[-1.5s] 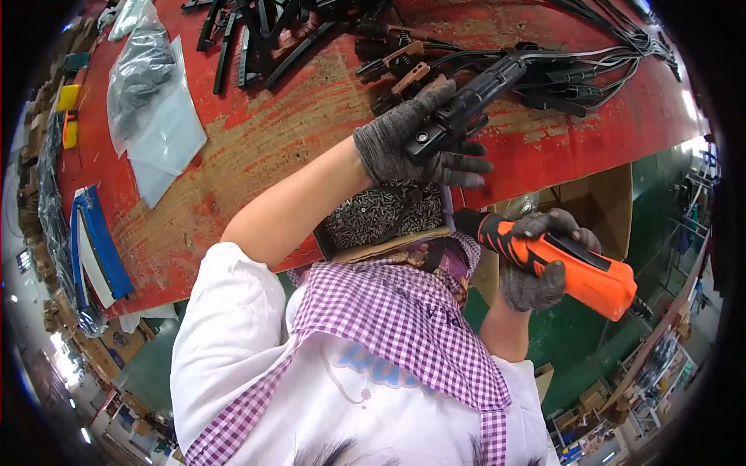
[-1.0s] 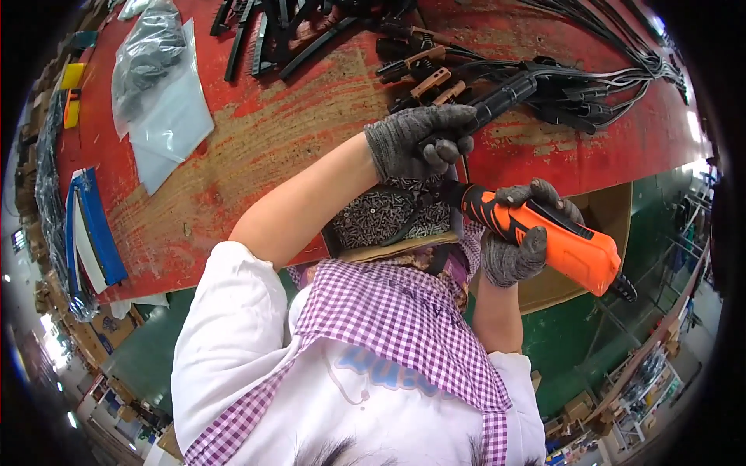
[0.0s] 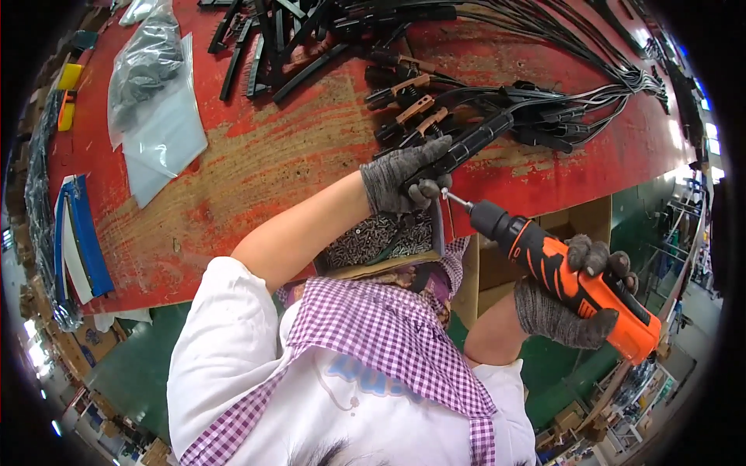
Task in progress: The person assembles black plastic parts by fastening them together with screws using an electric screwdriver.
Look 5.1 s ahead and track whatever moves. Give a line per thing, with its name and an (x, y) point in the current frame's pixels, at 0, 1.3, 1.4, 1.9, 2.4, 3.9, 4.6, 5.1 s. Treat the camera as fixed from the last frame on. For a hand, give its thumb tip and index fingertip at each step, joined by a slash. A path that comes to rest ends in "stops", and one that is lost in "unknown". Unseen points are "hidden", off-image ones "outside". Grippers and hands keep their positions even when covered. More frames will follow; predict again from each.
orange electric screwdriver: (571, 280) (581, 261) (580, 262) (587, 253) (588, 252) (570, 286) (518, 248) (524, 253)
black electrode holder with cable: (459, 151) (472, 156) (471, 157) (472, 163) (476, 161) hidden hidden hidden
black electrode holder with cable: hidden hidden hidden hidden hidden (462, 25) (464, 228) (489, 206)
left hand: (445, 139)/(446, 166) (456, 156)/(453, 179) (455, 154)/(454, 178) (457, 163)/(453, 182) (460, 167)/(457, 178) (474, 32)/(463, 31) (483, 202)/(477, 205) (551, 122)/(554, 142)
right hand: (610, 324)/(632, 275) (602, 286)/(628, 247) (602, 289)/(627, 249) (567, 262)/(600, 216) (578, 268)/(602, 221) (561, 291)/(575, 256) (501, 262)/(506, 232) (508, 266)/(517, 230)

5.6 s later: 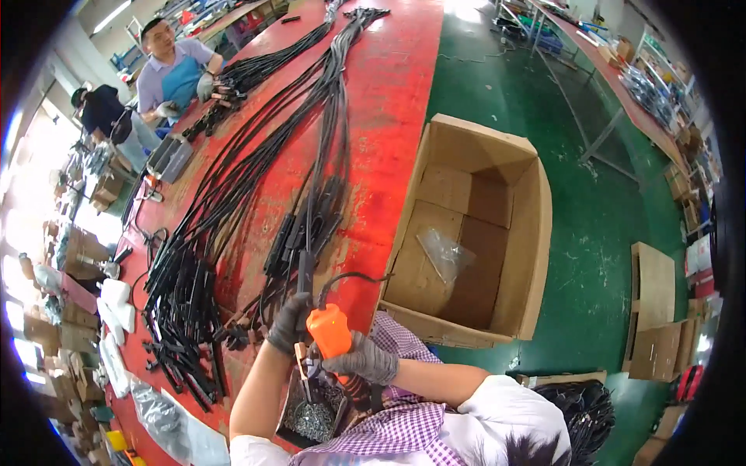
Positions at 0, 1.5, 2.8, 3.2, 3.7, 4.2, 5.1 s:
orange electric screwdriver: (338, 349) (325, 375) (324, 391) (312, 385) (320, 380) (315, 383) (309, 392)
black electrode holder with cable: (303, 309) (268, 350) (284, 360) (275, 352) (286, 358) stops
left hand: (307, 293)/(320, 302) (259, 360)/(280, 354) (278, 363)/(292, 364) (270, 357)/(288, 367) (283, 366)/(299, 370) (280, 361)/(291, 364) (280, 362)/(292, 362)
right hand: (328, 367)/(319, 355) (314, 380)/(309, 339) (326, 398)/(311, 362) (312, 395)/(302, 355) (307, 393)/(306, 356) (311, 389)/(303, 352) (310, 402)/(295, 363)

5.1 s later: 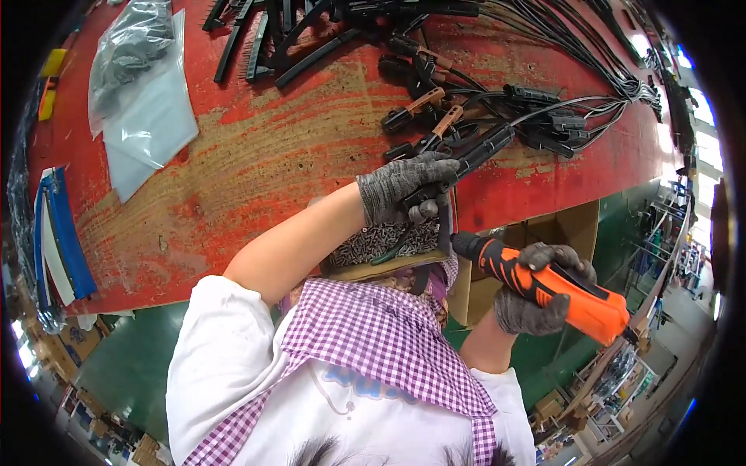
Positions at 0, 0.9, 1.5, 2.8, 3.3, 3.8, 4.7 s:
orange electric screwdriver: (548, 285) (576, 263) (576, 267) (582, 247) (588, 252) (596, 302) (559, 286)
left hand: (454, 166)/(451, 175) (454, 171)/(455, 172) (456, 172)/(455, 174) (455, 165)/(450, 182) (451, 165)/(445, 182) (463, 190)/(455, 173) (445, 141)/(432, 107)
right hand: (564, 308)/(583, 263) (614, 301)/(631, 248) (610, 307)/(631, 252) (593, 275)/(616, 211) (580, 274)/(606, 221) (594, 322)/(613, 282) (557, 285)/(567, 259)

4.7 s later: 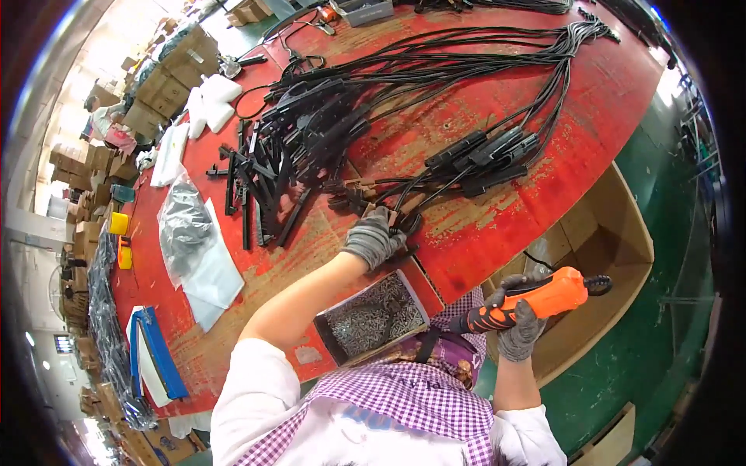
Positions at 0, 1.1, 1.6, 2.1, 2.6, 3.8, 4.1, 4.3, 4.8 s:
orange electric screwdriver: (527, 303) (477, 290) (470, 289) (454, 289) (474, 292) (444, 316) (441, 314) (442, 314) (458, 310)
black electrode holder with cable: (394, 224) (437, 279) (445, 256) (421, 268) (405, 249) (393, 245) stops
left hand: (401, 234)/(381, 213) (502, 185)/(500, 192) (470, 233)/(476, 246) (432, 253)/(448, 268) (381, 247)/(417, 257) (381, 246)/(393, 249) (380, 245)/(391, 252) (381, 245)/(391, 252) (376, 238)/(389, 252)
right hand: (517, 303)/(531, 272) (465, 307)/(463, 279) (452, 302)/(451, 280) (444, 292)/(442, 275) (467, 291)/(468, 265) (441, 323)/(456, 286) (436, 323)/(452, 286) (436, 323)/(453, 285) (482, 331)/(495, 278)

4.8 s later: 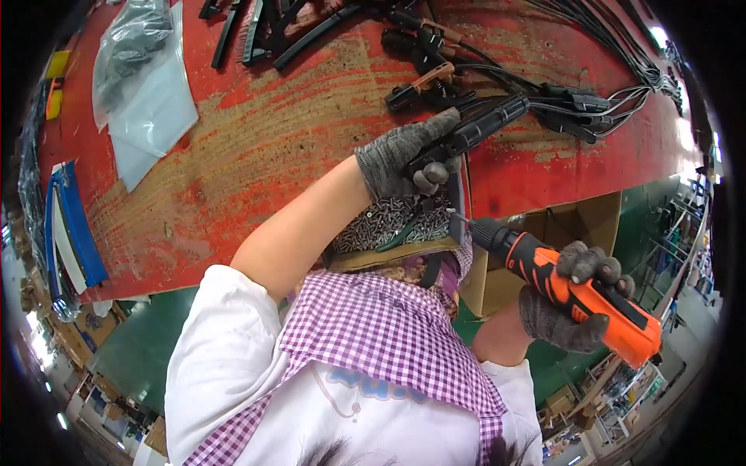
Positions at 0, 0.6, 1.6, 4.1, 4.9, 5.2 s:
orange electric screwdriver: (571, 288) (598, 246) (614, 242) (538, 245) (546, 284) (563, 265)
black electrode holder with cable: (469, 136) (473, 136) (482, 143) hidden hidden hidden
black electrode holder with cable: hidden hidden hidden (491, 197) (486, 233) (516, 205)
left hand: (455, 116)/(460, 142) (455, 126)/(467, 127) (463, 131)/(470, 156) (509, 177)/(514, 171) (570, 132)/(565, 105) (564, 130)/(548, 137)
right hand: (602, 335)/(627, 284) (637, 293)/(656, 245) (614, 277)/(654, 214) (531, 251)/(533, 218) (530, 299)/(543, 256) (546, 287)/(546, 243)

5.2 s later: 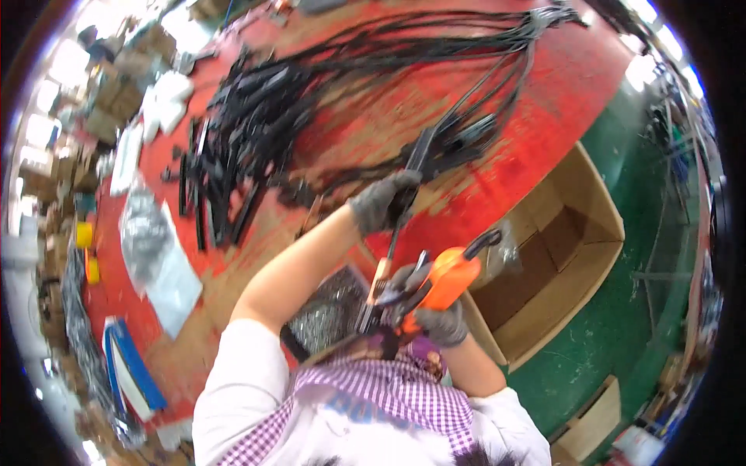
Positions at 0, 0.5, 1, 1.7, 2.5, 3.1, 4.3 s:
orange electric screwdriver: (436, 291) (404, 291) (382, 287) (389, 322) (370, 303) (380, 314) (359, 300)
black electrode holder with cable: (382, 270) (364, 252) (343, 271) (300, 245) (310, 239) (323, 243) (322, 240)
left hand: (416, 178)/(407, 195) (377, 220)/(386, 236) (352, 253)/(361, 275) (293, 245)/(310, 260) (303, 240)/(318, 242) (311, 244)/(327, 256) (311, 241)/(324, 252)
right hand: (418, 319)/(411, 285) (382, 314)/(387, 280) (368, 305)/(371, 269) (393, 336)/(403, 293) (361, 305)/(382, 272) (395, 337)/(407, 288) (359, 305)/(374, 264)

